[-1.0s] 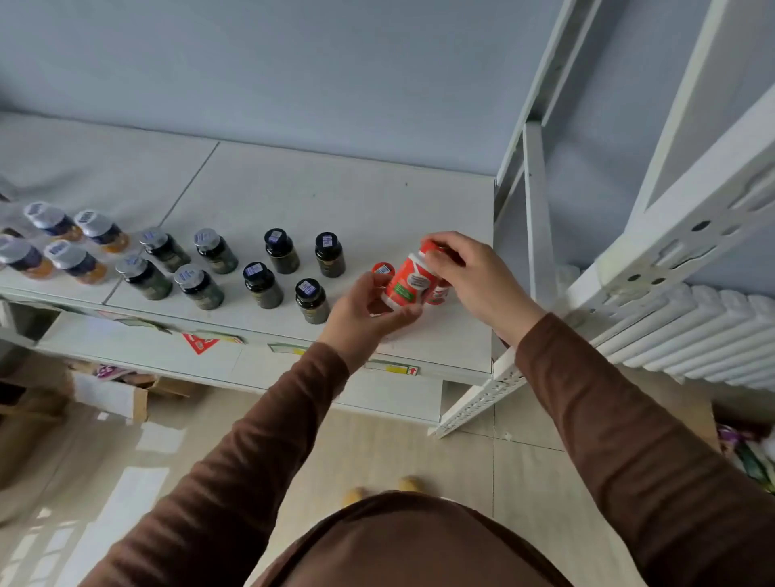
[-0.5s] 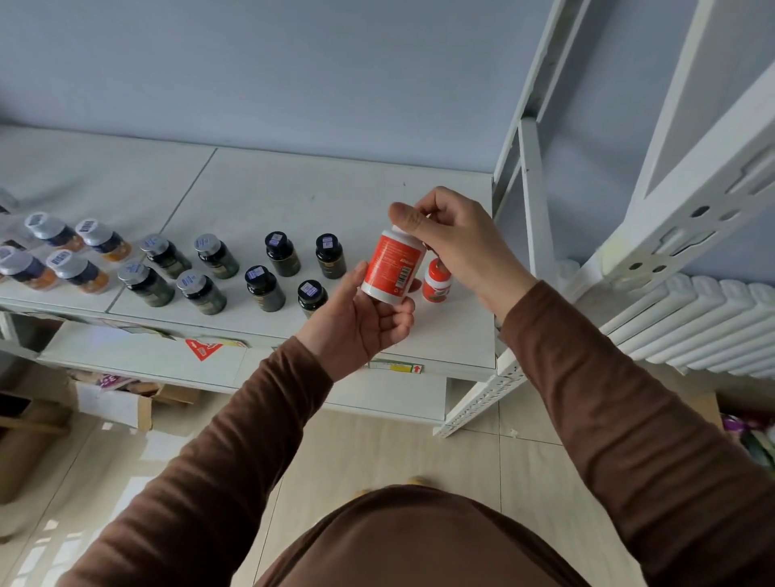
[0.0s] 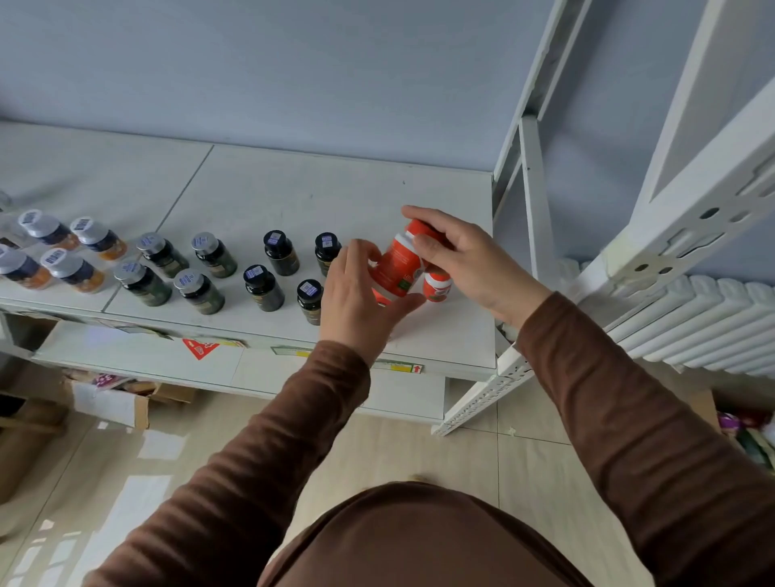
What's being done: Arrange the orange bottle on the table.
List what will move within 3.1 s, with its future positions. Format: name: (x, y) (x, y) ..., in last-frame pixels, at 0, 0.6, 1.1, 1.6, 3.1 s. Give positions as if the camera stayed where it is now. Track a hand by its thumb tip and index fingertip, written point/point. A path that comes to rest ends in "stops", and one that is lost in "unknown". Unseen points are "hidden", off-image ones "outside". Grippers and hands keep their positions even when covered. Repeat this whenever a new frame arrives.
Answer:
orange bottle with orange cap: (401, 263) (434, 317) stops
orange bottle with orange cap: (437, 283) (437, 283) (437, 283) (432, 228) (432, 237)
left hand: (420, 296)/(376, 264) (405, 314)/(403, 289) (409, 274)/(406, 246) (421, 265)/(405, 232) (397, 263)/(393, 236)
right hand: (413, 236)/(403, 210) (437, 320)/(433, 294) (438, 267)/(447, 241) (431, 210)/(441, 195) (420, 229)/(434, 203)

